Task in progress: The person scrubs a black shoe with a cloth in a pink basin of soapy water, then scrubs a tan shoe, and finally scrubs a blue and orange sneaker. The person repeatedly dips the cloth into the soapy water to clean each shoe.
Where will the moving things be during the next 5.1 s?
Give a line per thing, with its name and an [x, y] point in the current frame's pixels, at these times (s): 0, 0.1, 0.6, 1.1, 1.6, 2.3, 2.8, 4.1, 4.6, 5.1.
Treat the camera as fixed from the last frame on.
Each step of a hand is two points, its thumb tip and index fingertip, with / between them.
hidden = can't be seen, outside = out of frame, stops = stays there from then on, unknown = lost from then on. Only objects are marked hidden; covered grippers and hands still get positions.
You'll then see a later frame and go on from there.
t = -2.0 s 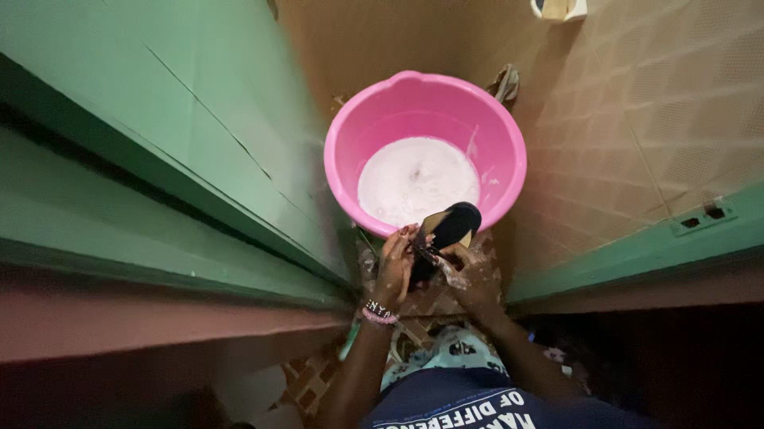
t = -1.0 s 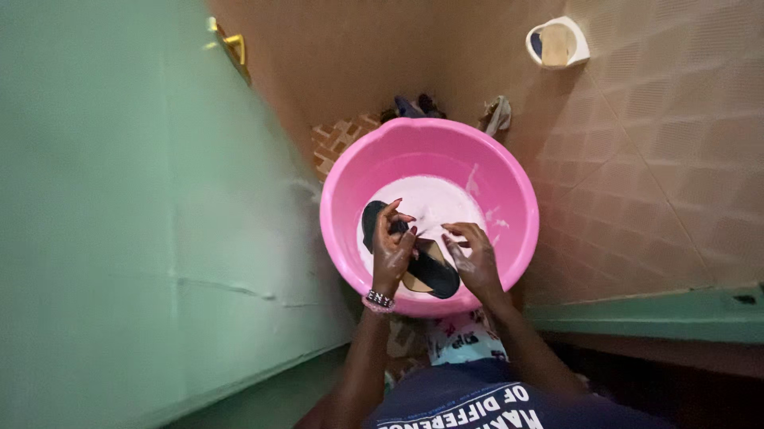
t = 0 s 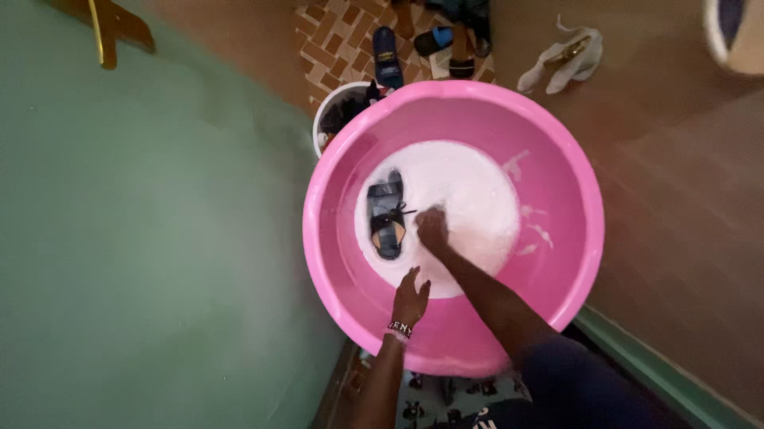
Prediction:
black sandal with tan sole: [387, 214] [387, 214] [387, 214] [387, 214] [387, 214] [387, 214] [387, 214] [387, 214] [470, 261] [470, 260]
pale green striped cloth: hidden hidden [457, 250] [456, 301] [476, 296] [479, 301] [465, 304] [427, 276] [414, 293] [427, 312]
left hand: [427, 282]/[416, 266] [428, 285]/[420, 273] [441, 269]/[438, 266] [458, 283]/[459, 279] [480, 302]/[484, 294] [489, 316]/[489, 304] [467, 324]/[466, 315] [440, 290]/[418, 272] [423, 296]/[413, 288] [440, 296]/[435, 296]
right hand: [421, 225]/[417, 218] [433, 213]/[431, 196] [438, 253]/[453, 236] [451, 286]/[462, 263] [478, 286]/[462, 264] [493, 278]/[464, 254] [476, 259]/[470, 273] [421, 287]/[419, 285] [444, 255]/[460, 237] [452, 239]/[450, 241]

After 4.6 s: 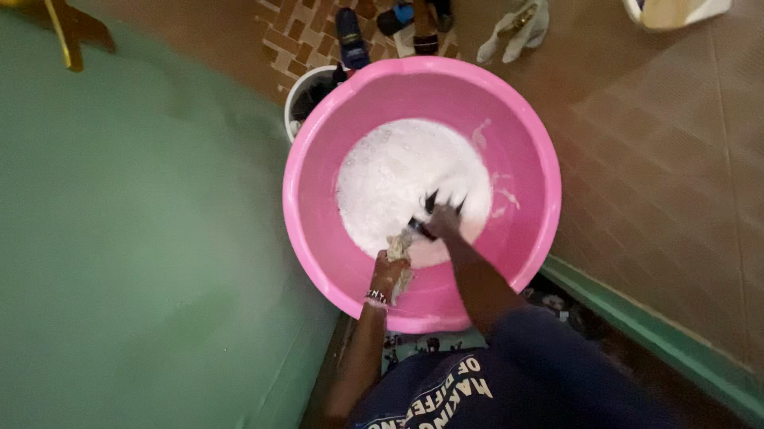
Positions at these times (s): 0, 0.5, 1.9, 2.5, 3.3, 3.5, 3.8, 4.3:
black sandal with tan sole: [434, 217] [426, 211] [350, 193] [346, 204] [329, 219] [329, 209] [342, 192] [410, 238]
pale green striped cloth: [399, 260] [411, 275] [376, 217] [374, 235] [384, 262] [415, 264] [431, 263] [564, 295]
left hand: [406, 261]/[397, 256] [421, 259]/[418, 260] [354, 197]/[365, 188] [344, 204]/[372, 201] [330, 214]/[358, 202] [334, 204]/[353, 187] [344, 191]/[355, 175] [382, 204]/[411, 184]
right hand: [424, 222]/[438, 203] [428, 205]/[427, 206] [372, 249]/[399, 192] [392, 269]/[403, 261] [408, 294]/[410, 276] [488, 273]/[467, 262] [449, 274]/[434, 268] [686, 289]/[624, 265]

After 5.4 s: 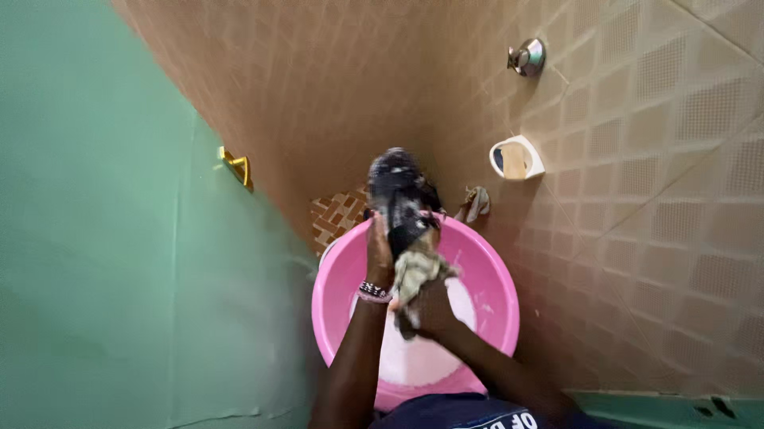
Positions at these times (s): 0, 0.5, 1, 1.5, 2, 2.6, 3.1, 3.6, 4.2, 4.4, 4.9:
black sandal with tan sole: [403, 217] [399, 225] [406, 240] [411, 234] [409, 248] [412, 288] [414, 289] [420, 289] [393, 266] [408, 269] [364, 234]
pale green striped cloth: [419, 275] [419, 278] [463, 214] [427, 235] [419, 242] [437, 222] [433, 233] [441, 235] [417, 282] [431, 241] [411, 282]
left hand: [372, 218]/[401, 212] [371, 223]/[393, 211] [383, 230]/[405, 223] [400, 244]/[414, 242] [404, 247]/[408, 241] [421, 269]/[424, 264] [420, 282]/[425, 272] [423, 288]/[428, 275] [383, 247]/[384, 249] [401, 248]/[394, 251] [345, 221]/[344, 219]
right hand: [390, 300]/[391, 275] [392, 305]/[402, 267] [460, 246]/[456, 231] [411, 250]/[407, 246] [407, 267]/[402, 249] [433, 235]/[428, 232] [420, 235]/[414, 227] [436, 219]/[429, 214] [410, 277]/[408, 270] [425, 241]/[415, 230] [403, 286]/[407, 258]

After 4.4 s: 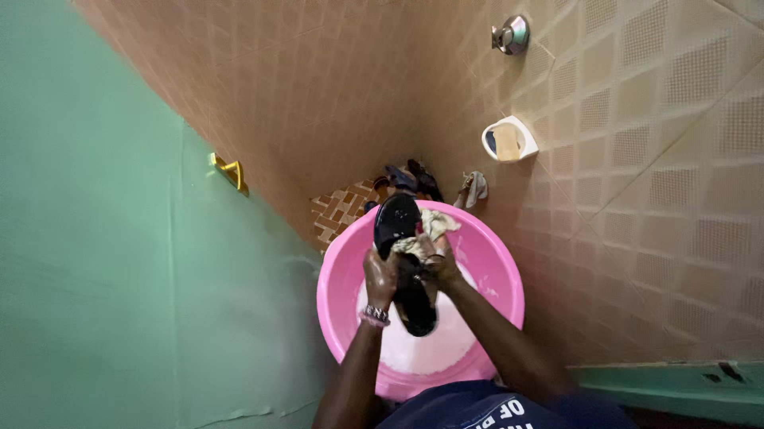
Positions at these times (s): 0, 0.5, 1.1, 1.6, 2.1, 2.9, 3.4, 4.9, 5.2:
black sandal with tan sole: [406, 265] [360, 233] [358, 246] [356, 243] [385, 239] [366, 269] [394, 311] [362, 337] [357, 332]
pale green striped cloth: [429, 235] [410, 278] [421, 260] [419, 261] [443, 249] [426, 274] [430, 282] [394, 353] [398, 359]
left hand: [397, 245]/[391, 248] [339, 222]/[339, 221] [359, 246]/[371, 229] [362, 241]/[367, 227] [358, 249]/[378, 241] [367, 267]/[377, 240] [401, 304]/[399, 289] [347, 332]/[362, 324] [347, 342]/[363, 315]
right hand: [421, 235]/[412, 225] [402, 282]/[405, 254] [423, 256]/[432, 244] [415, 243]/[410, 245] [424, 257]/[440, 236] [432, 273]/[417, 270] [420, 279]/[418, 277] [396, 368]/[401, 341] [398, 362]/[401, 339]

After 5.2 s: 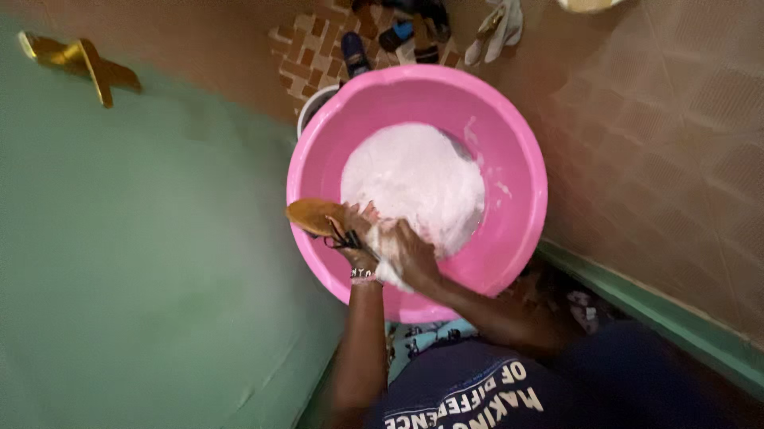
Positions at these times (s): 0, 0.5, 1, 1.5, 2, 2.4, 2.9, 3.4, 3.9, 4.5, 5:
black sandal with tan sole: [340, 226] [339, 228] [342, 225] [337, 221] [340, 222] [336, 219] [341, 219] [376, 218] [378, 249] [394, 251] [391, 260]
pale green striped cloth: [388, 251] [390, 246] [396, 235] [390, 254] [397, 255] [400, 237] [407, 249] [415, 204] [458, 193] [408, 235] [390, 253]
left hand: [329, 242]/[346, 203] [332, 222]/[344, 202] [338, 217]/[341, 192] [342, 219]/[351, 196] [337, 217]/[345, 188] [331, 222]/[338, 186] [329, 218]/[338, 183] [361, 205]/[381, 183] [373, 225]/[398, 237] [392, 232]/[392, 225] [382, 213]/[381, 202]
right hand: [388, 254]/[390, 231] [392, 243]/[391, 223] [394, 233]/[397, 219] [387, 249]/[385, 237] [392, 237]/[389, 228] [392, 238]/[388, 231] [395, 249]/[395, 239] [422, 205]/[412, 188] [432, 225]/[435, 220] [392, 221]/[393, 211] [379, 244]/[380, 231]

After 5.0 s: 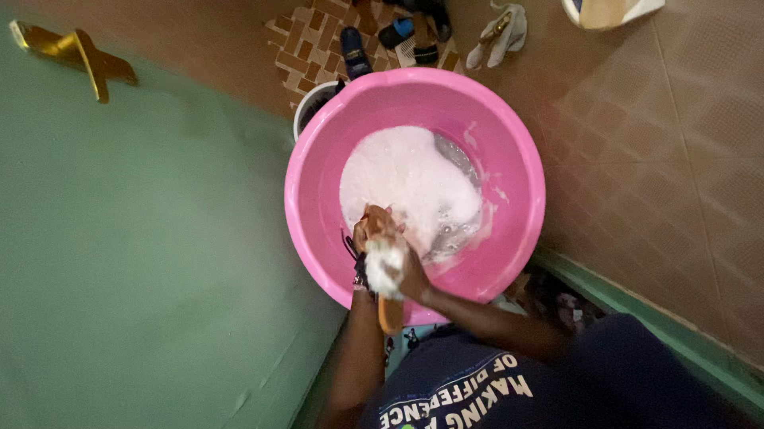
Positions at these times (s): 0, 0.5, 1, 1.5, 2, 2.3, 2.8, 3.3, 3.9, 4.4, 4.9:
black sandal with tan sole: [384, 269] [384, 270] [391, 273] [390, 271] [390, 270] [392, 268] [387, 259] [383, 252] [391, 260] stops
pale green striped cloth: [384, 265] [382, 256] [393, 225] [397, 205] [398, 198] [392, 226] [400, 238] [391, 246] [403, 214] [410, 224] [413, 250]
left hand: [376, 223]/[374, 210] [376, 224]/[375, 208] [380, 225]/[378, 207] [380, 229]/[377, 210] [380, 228]/[376, 207] [378, 228]/[373, 206] [366, 224]/[356, 196] stops
right hand: [373, 256]/[374, 242] [376, 247]/[378, 234] [380, 221]/[385, 208] [383, 207]/[389, 196] [382, 202]/[388, 191] [377, 228]/[384, 215] [388, 242]/[394, 227] [383, 246]/[389, 230] [396, 215]/[402, 199] [403, 229]/[407, 211] [412, 250]/[409, 237]

